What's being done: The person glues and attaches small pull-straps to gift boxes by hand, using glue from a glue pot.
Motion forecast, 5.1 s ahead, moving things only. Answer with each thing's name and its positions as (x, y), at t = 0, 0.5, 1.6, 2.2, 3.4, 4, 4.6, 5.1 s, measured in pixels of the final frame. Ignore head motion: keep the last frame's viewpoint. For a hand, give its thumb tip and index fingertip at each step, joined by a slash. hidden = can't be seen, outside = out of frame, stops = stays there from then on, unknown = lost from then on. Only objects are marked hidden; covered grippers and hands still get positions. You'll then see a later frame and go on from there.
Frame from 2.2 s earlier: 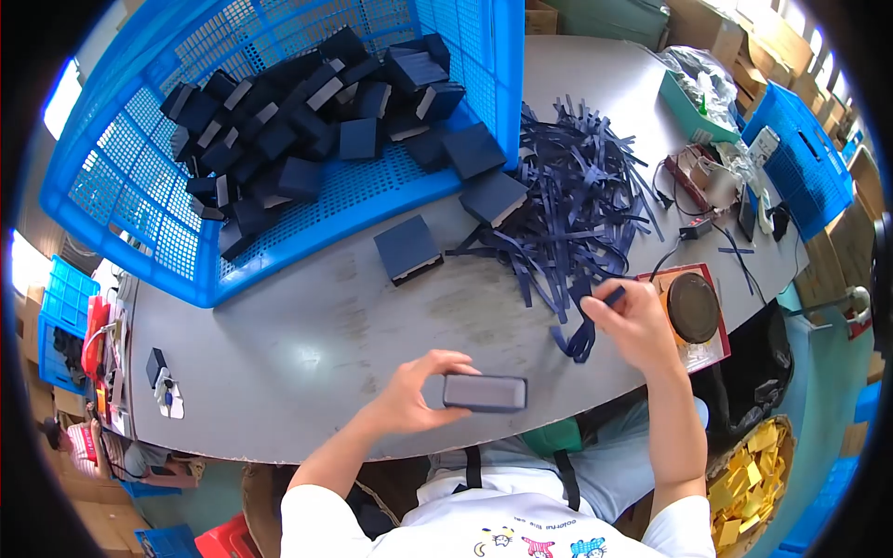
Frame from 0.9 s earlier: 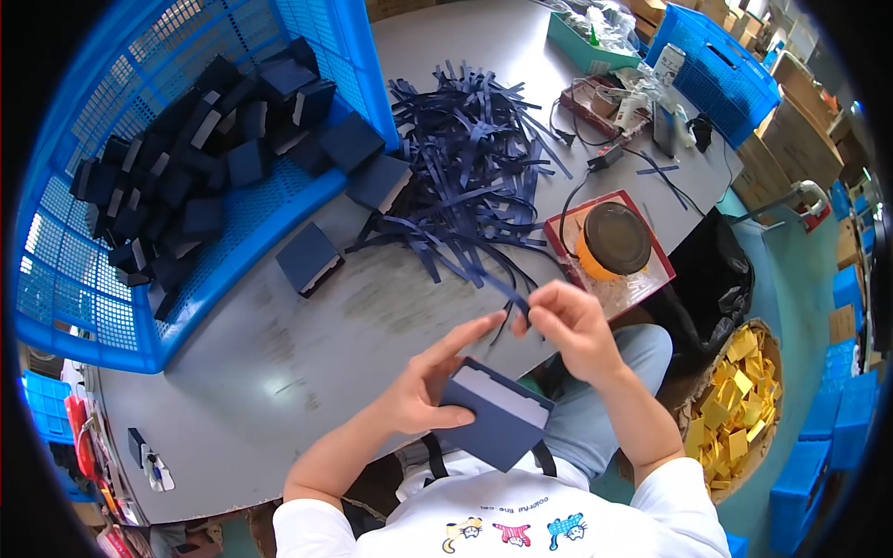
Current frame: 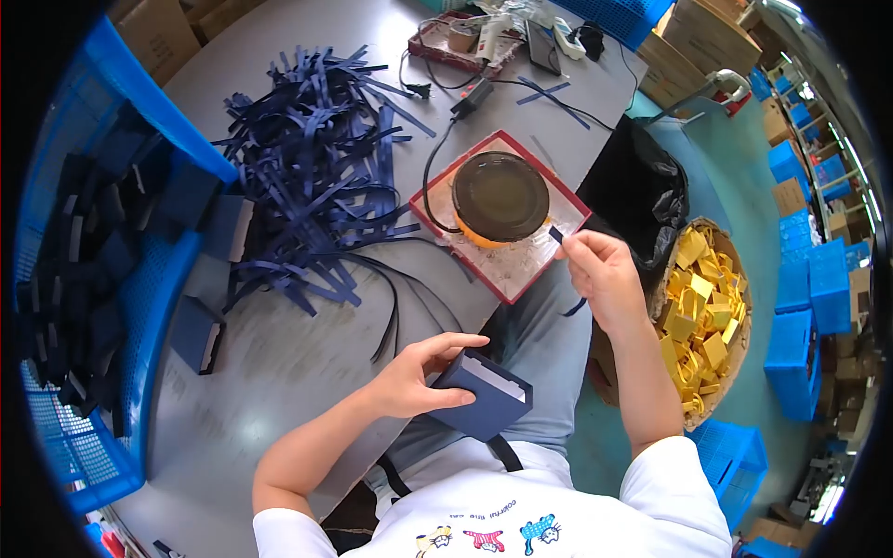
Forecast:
navy gift box: (481, 396) (479, 396) (476, 400) (441, 381) (427, 386) (438, 366) (453, 373) hidden
navy ribbon strap: (572, 272) (574, 256) (572, 266) (556, 326) (481, 360) (548, 290) (533, 308) (527, 312)
left hand: (472, 401)/(488, 341) (464, 404)/(485, 350) (463, 407)/(472, 365) (435, 380)/(442, 319) (417, 389)/(423, 324) (432, 357)/(433, 314) (454, 376)/(453, 330) unknown
right hand: (574, 239)/(566, 257) (558, 205)/(560, 223) (550, 212)/(557, 227) (535, 319)/(550, 326) (545, 334)/(547, 313) (618, 234)/(603, 238) (552, 223)/(551, 242) (545, 224)/(548, 242)

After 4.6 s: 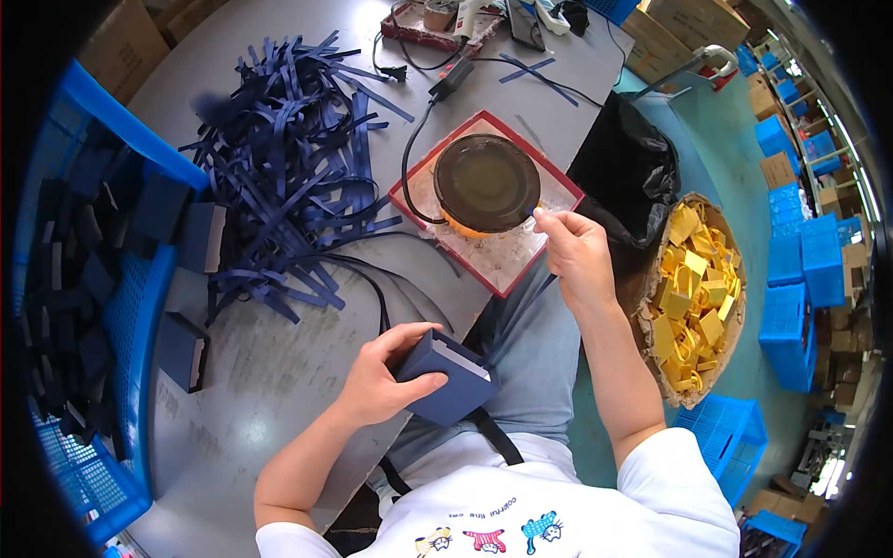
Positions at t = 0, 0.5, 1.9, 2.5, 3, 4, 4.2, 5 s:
navy gift box: (446, 378) hidden (446, 431) (448, 398) (444, 464) (467, 423) (468, 423) (453, 412)
navy ribbon strap: (527, 304) (521, 308) (485, 376) (439, 296) (433, 461) hidden hidden hidden
navy ribbon strap: hidden hidden hidden hidden hidden (566, 278) (561, 271) (556, 299)
right hand: (545, 210)/(544, 231) (536, 212)/(541, 230) (471, 386)/(485, 378) (503, 403)/(508, 390) (465, 334)/(452, 333) (556, 219)/(555, 237) (543, 210)/(542, 225) (547, 238)/(554, 252)

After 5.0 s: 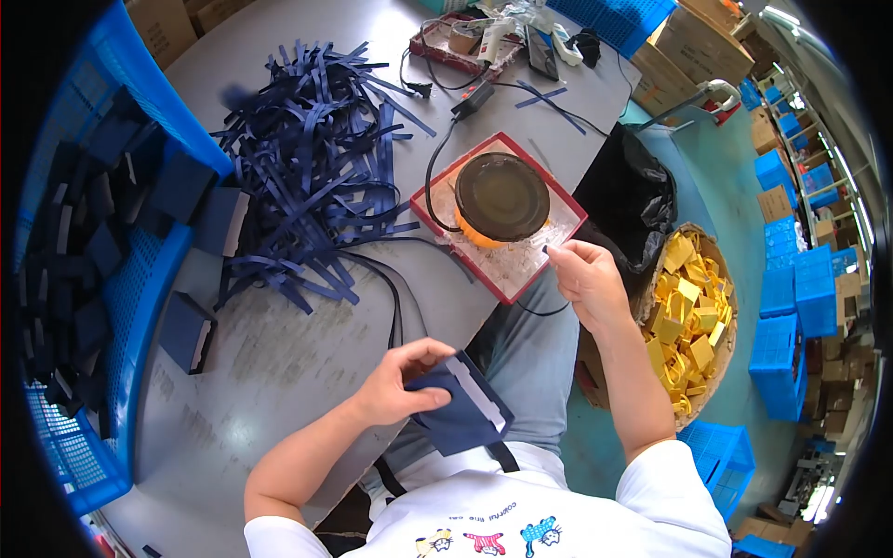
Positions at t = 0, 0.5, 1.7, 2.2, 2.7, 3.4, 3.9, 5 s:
navy gift box: (460, 405) (441, 401) (440, 380) (446, 370) (451, 378) (451, 379) (455, 413) (445, 410)
navy ribbon strap: hidden (436, 447) (440, 426) (435, 400) (445, 408) (442, 410) (452, 458) (439, 458)
navy ribbon strap: (561, 304) (538, 374) (495, 355) (561, 297) (539, 308) (546, 312) (529, 356) (501, 330)
left hand: (451, 399)/(458, 359) (429, 411)/(434, 349) (429, 387)/(425, 330) (442, 366)/(435, 326) (453, 376)/(447, 338) (451, 377)/(446, 336) (449, 421)/(454, 361) (433, 420)/(436, 358)
right hand: (555, 248)/(560, 261) (513, 400)/(522, 396) (513, 359)/(505, 374) (630, 238)/(620, 235) (550, 229)/(549, 244) (553, 249)/(555, 260) (501, 373)/(512, 370) (541, 294)/(534, 271)

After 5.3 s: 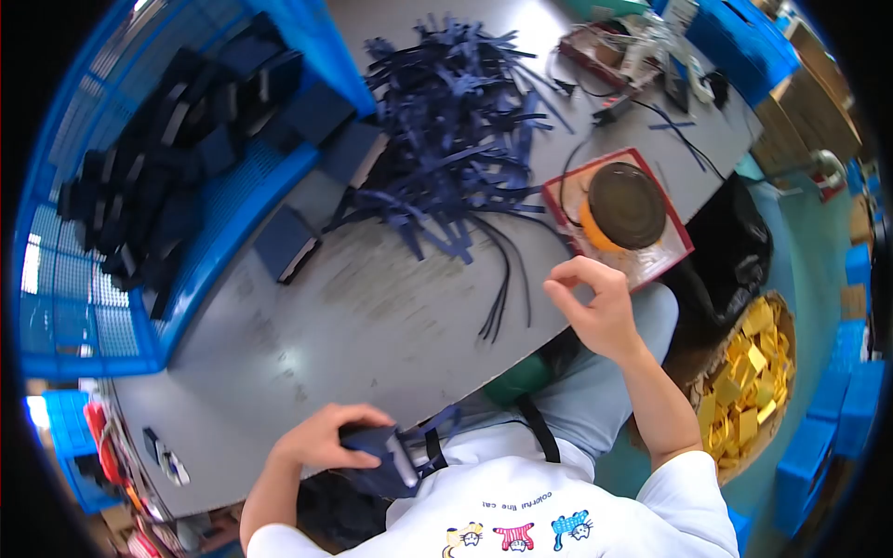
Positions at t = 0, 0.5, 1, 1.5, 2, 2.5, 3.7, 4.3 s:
navy gift box: (286, 244) (286, 244) (286, 244) (286, 244) (286, 244) (286, 244) (286, 244) (275, 258)
small bunch of navy ribbons: (502, 286) (458, 287) (406, 173) (384, 232) (377, 241) (359, 260) (397, 220) hidden
navy ribbon strap: hidden hidden hidden hidden hidden hidden (437, 189) (513, 295)
left hand: (381, 463)/(392, 427) (358, 516)/(355, 501) (437, 220)/(418, 169) (365, 182)/(372, 191) (392, 190)/(392, 208) (341, 176)/(347, 201) (447, 226)/(446, 196) (276, 260)/(269, 207)
right hand: (554, 289)/(557, 283) (491, 269)/(488, 261) (434, 197)/(438, 184) (438, 170)/(439, 168) (414, 195)/(417, 188) (457, 174)/(457, 128) (445, 150)/(428, 162) (509, 226)/(493, 241)

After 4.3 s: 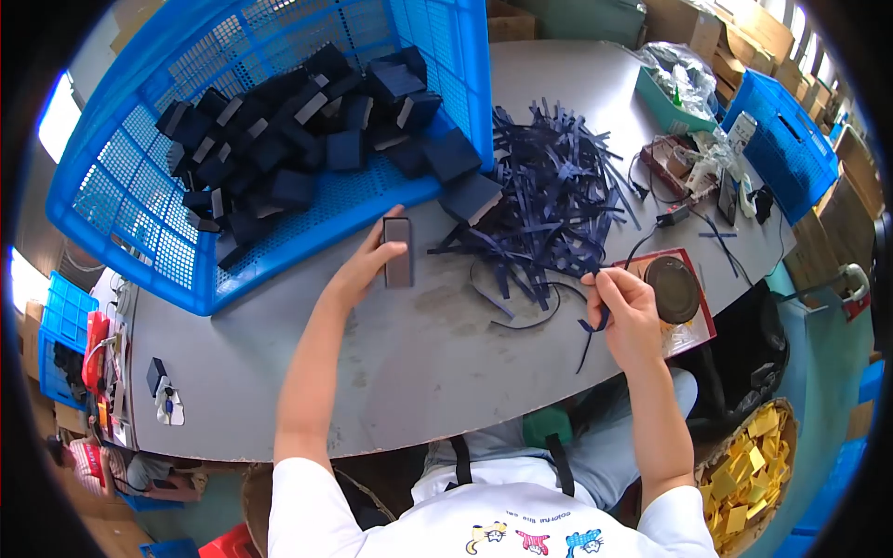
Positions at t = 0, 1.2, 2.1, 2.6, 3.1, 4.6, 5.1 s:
navy gift box: (398, 252) (610, 418) (604, 416) (610, 373) (612, 364) (606, 362) (602, 370)
navy ribbon strap: (597, 318) (697, 366) (685, 354) (689, 374) (668, 391) (677, 372) (679, 368)
left hand: (414, 251)/(408, 211) (614, 417)/(624, 395) (605, 414)/(619, 392) (620, 362)/(632, 345) (614, 367)/(639, 334) (615, 359)/(623, 336) (613, 368)/(621, 346)
right hand: (605, 272)/(592, 280) (707, 327)/(698, 334) (691, 316)/(687, 327) (698, 349)/(694, 358) (650, 391)/(656, 397) (741, 359)/(732, 354) (697, 323)/(689, 332)

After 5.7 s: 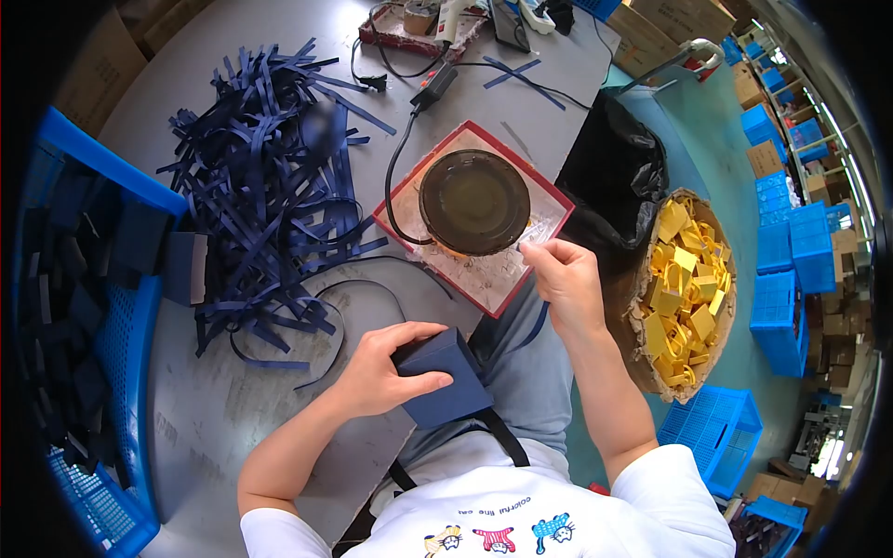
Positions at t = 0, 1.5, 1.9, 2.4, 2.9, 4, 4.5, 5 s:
navy gift box: (441, 378) (447, 393) (455, 415) (405, 447) (428, 455) (438, 449) (440, 406) (447, 382)
navy ribbon strap: (539, 321) (496, 353) (455, 325) hidden hidden (405, 468) hidden hidden
navy ribbon strap: (382, 287) (382, 287) hidden hidden hidden (494, 345) (538, 335) (588, 329)
left hand: (452, 382)/(447, 334) (445, 406)/(441, 342) (415, 426)/(413, 342) (418, 465)/(445, 428) (421, 476)/(444, 441) (434, 458)/(456, 348) (447, 398)/(460, 332) (455, 369)/(450, 338)
right hand: (529, 243)/(533, 260) (566, 331)/(565, 325) (503, 432)/(510, 419) (521, 507)/(520, 492) (397, 367)/(379, 361) (505, 357)/(497, 370) (580, 275)/(562, 289) (685, 243)/(660, 240)

